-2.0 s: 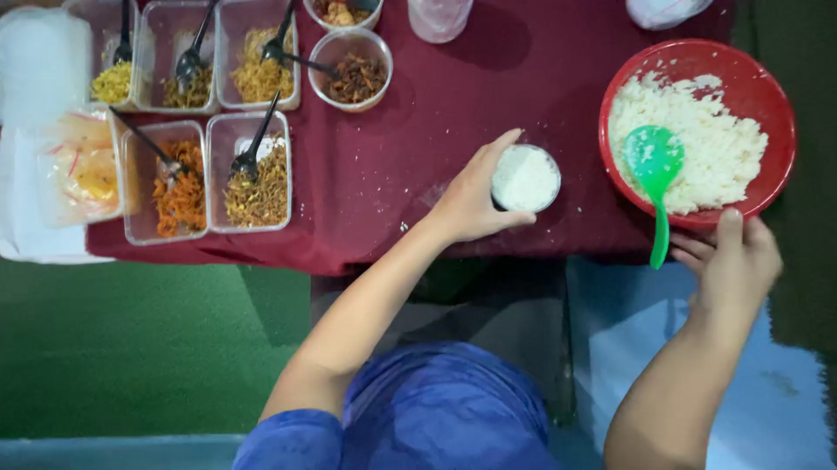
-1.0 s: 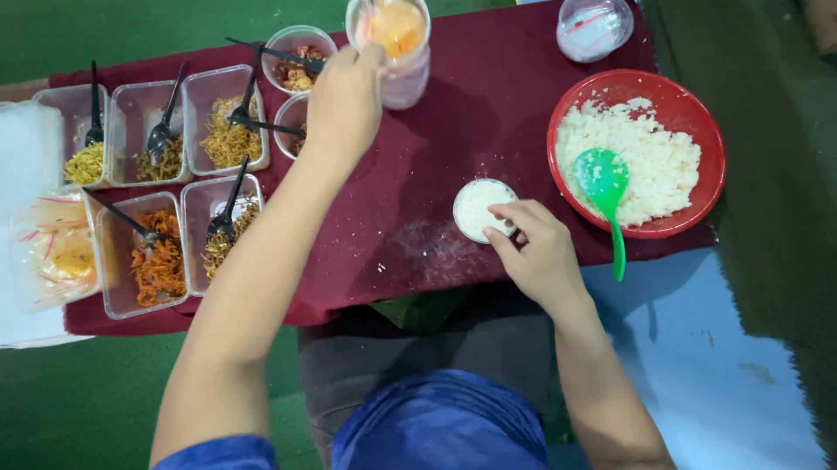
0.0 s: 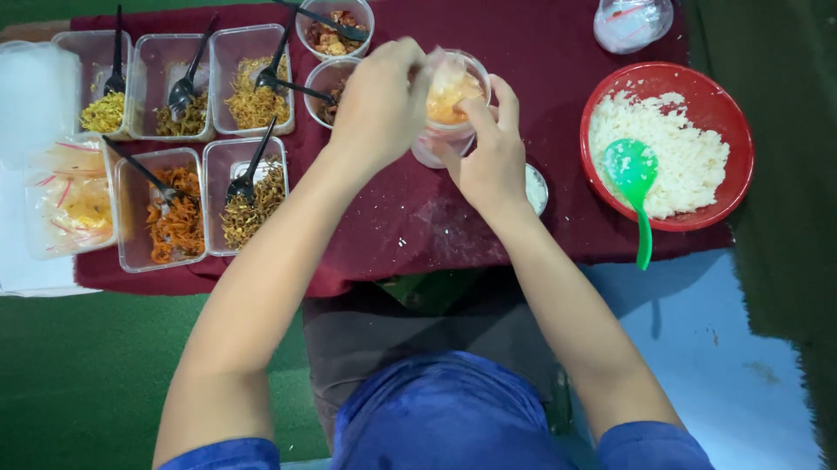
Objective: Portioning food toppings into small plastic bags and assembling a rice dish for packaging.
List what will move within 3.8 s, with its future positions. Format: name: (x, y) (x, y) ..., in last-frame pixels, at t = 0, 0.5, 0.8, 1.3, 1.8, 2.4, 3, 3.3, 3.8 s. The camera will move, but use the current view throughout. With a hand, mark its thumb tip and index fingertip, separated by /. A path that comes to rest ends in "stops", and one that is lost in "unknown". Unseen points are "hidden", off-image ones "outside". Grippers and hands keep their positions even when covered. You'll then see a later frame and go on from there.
stack of clear plastic cups holding small bags: (449, 107) (474, 70) (478, 78) stops
small clear zip bag: (442, 72) (364, 204) (384, 248) (402, 254) (372, 284) (318, 317) (335, 284) (349, 276) (400, 261)
clear rectangular tub of brown fried topping: (246, 193) (246, 193) (246, 193) (246, 193) (246, 193) (245, 202) (412, 219) (396, 211) (395, 204)
left hand: (421, 73)/(418, 85) (342, 202)/(347, 197) (378, 240)/(378, 227) (389, 274)/(390, 280) (358, 275)/(361, 274) (296, 324)/(300, 318) (315, 287)/(319, 282) (328, 273)/(330, 264) (386, 257)/(389, 247)
right hand: (423, 136)/(455, 120) (466, 119)/(499, 46) (388, 246)/(387, 237) (415, 231)/(411, 230) (369, 259)/(371, 260) (282, 225)/(290, 232) (399, 261)/(398, 272) (413, 253)/(405, 254) (408, 261)/(402, 253)

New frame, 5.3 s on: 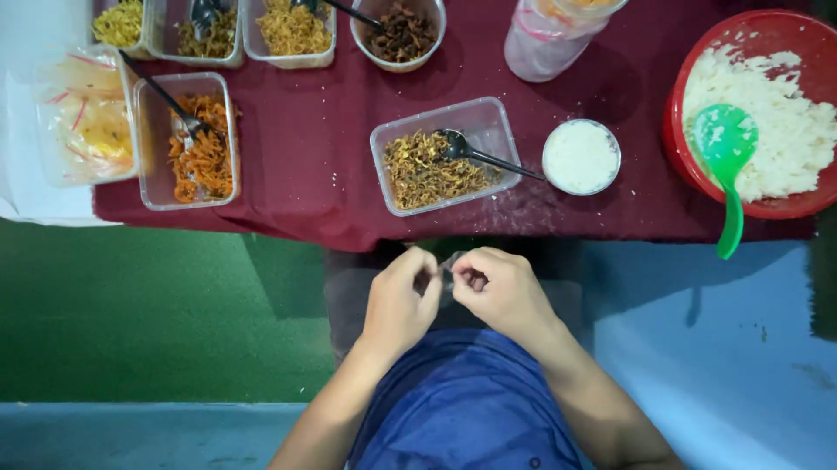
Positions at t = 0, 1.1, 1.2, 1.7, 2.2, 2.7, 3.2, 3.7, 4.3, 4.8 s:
small clear zip bag: (446, 273) (460, 265) (458, 265) (426, 238) (421, 179) (413, 174) (405, 168) (401, 163) (437, 178) (445, 184)
black plastic spork: (487, 157) (487, 157) (487, 157) (487, 157) (482, 175) (473, 160) (500, 175) (494, 173) (522, 174) (501, 187)
left hand: (436, 275)/(435, 275) (462, 273)/(462, 277) (462, 276)/(460, 279) (412, 250)/(410, 248) (406, 188)/(408, 186) (401, 181)/(403, 178) (392, 181)/(394, 177) (375, 175)/(384, 173) (438, 175)/(431, 182) (433, 183)/(427, 190)
right hand: (456, 273)/(456, 275) (467, 274)/(466, 253) (468, 272)/(465, 263) (478, 207)/(474, 197) (512, 201)/(516, 190) (500, 162)/(491, 150) (546, 160)/(526, 161) (541, 164)/(524, 160) (564, 171)/(546, 167) (541, 192)/(527, 183)

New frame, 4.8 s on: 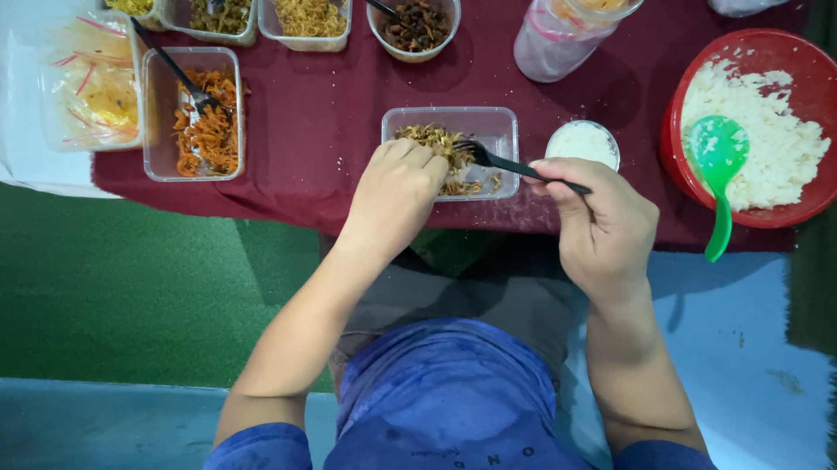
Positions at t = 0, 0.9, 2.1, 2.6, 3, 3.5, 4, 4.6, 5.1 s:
small clear zip bag: (452, 171) (464, 182) (462, 182) (421, 135) (422, 153) (417, 157) (424, 153) (447, 179) (441, 183)
black plastic spork: (515, 167) (516, 174) (512, 167) (526, 166) (481, 177) (475, 180) (551, 164) (518, 167) (517, 171)
left hand: (440, 170)/(434, 176) (454, 180)/(452, 186) (446, 179)/(453, 180) (418, 145)/(419, 143) (419, 163)/(418, 158) (408, 164)/(410, 164) (423, 159)/(421, 159) (443, 176)/(430, 180) (429, 173)/(422, 189)
right hand: (551, 177)/(536, 169) (547, 169)/(533, 168) (538, 165)/(526, 161) (557, 148)/(543, 156) (513, 162)/(501, 161) (503, 171)/(494, 167) (606, 164)/(591, 157) (542, 176)/(536, 164) (548, 176)/(543, 169)

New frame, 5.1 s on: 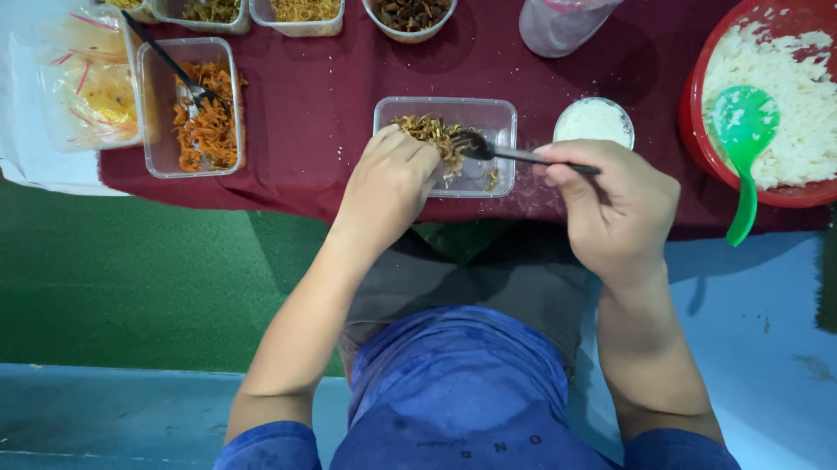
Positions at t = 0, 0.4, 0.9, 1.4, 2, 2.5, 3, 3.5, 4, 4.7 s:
small clear zip bag: (442, 170) (447, 172) (457, 178) (446, 165) (414, 156) (409, 161) (396, 158) (436, 159) (444, 170) (434, 165)
black plastic spork: (519, 155) (503, 169) (490, 162) (526, 148) (475, 149) (536, 154) (491, 163) (535, 153) (517, 167) (538, 157)
left hand: (429, 160)/(422, 176) (438, 165)/(433, 178) (463, 161)/(453, 165) (439, 167)/(445, 154) (396, 159)/(403, 153) (396, 168)/(400, 165) (386, 159)/(387, 157) (423, 155)/(426, 160) (440, 169)/(426, 170) (426, 158)/(416, 158)
right hand: (551, 160)/(546, 153) (529, 176)/(519, 169) (507, 159)/(495, 153) (564, 145)/(546, 141) (493, 167)/(486, 168) (571, 149)/(555, 150) (525, 163)/(514, 154) (581, 156)/(569, 152) (553, 176)/(540, 169) (582, 158)/(567, 155)

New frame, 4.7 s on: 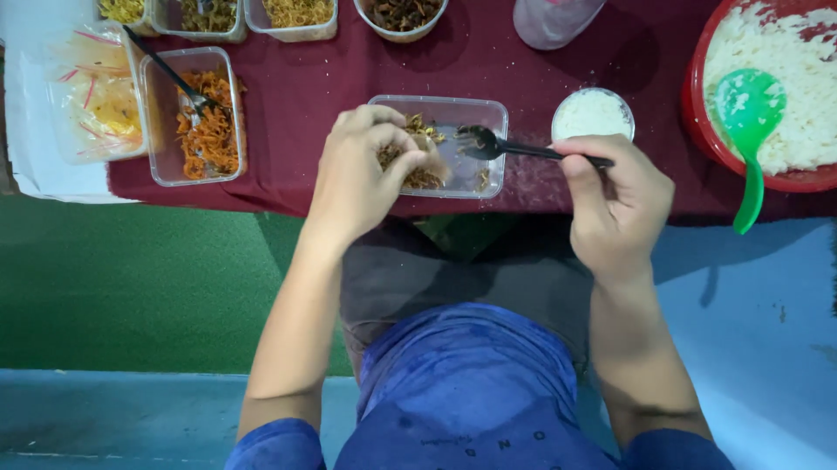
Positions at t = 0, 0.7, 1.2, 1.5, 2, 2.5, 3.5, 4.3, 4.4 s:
small clear zip bag: (429, 163) (415, 143) (414, 145) (415, 159) (442, 167) (440, 173) (439, 168) (457, 188) (461, 213)
black plastic spork: (530, 150) (493, 171) (489, 170) (492, 173) (521, 180) (490, 188) (516, 154) (474, 172) (474, 172)
left hand: (421, 156)/(411, 156) (399, 135)/(399, 140) (391, 142)/(396, 136) (394, 151)/(396, 149) (438, 162)/(436, 168) (436, 166)/(435, 171) (424, 163)/(427, 164) (449, 194)/(453, 196) (455, 220)/(461, 223)
right hand: (574, 149)/(559, 147) (529, 176)/(520, 172) (517, 171)/(507, 169) (532, 171)/(519, 167) (554, 199)/(545, 191) (514, 217)/(511, 207) (543, 162)/(530, 159) (473, 210)/(486, 168) (471, 213)/(467, 195)

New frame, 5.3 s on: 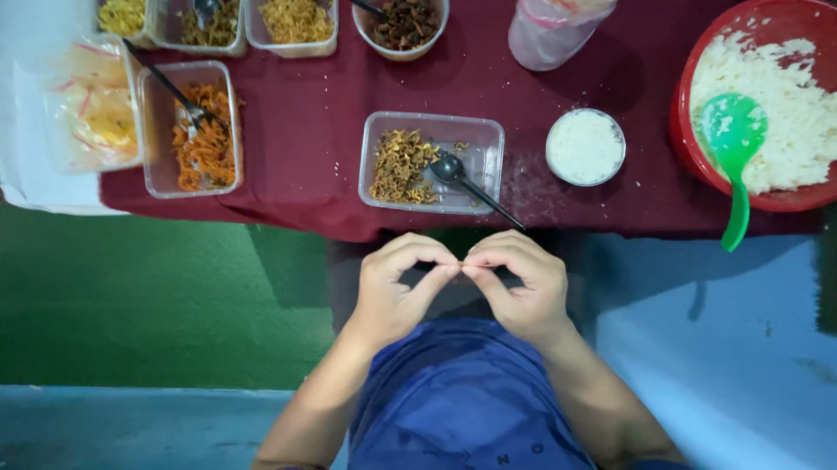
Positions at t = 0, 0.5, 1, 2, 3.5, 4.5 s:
small clear zip bag: (460, 265) (463, 255) (458, 258) (470, 264) (502, 171) (503, 162)
clear rectangular tub of brown fried topping: (432, 163) (432, 163) (432, 163) (432, 163) (315, 145) (291, 117)
left hand: (457, 265)/(456, 264) (445, 247)/(447, 245) (450, 248)/(449, 238) (469, 265)/(469, 261) (291, 198)/(285, 203) (233, 163)/(227, 166)
right hand: (464, 262)/(467, 263) (473, 246)/(470, 236) (464, 249)/(463, 244) (475, 260)/(475, 258) (521, 157)/(526, 133) (517, 195)/(522, 181)

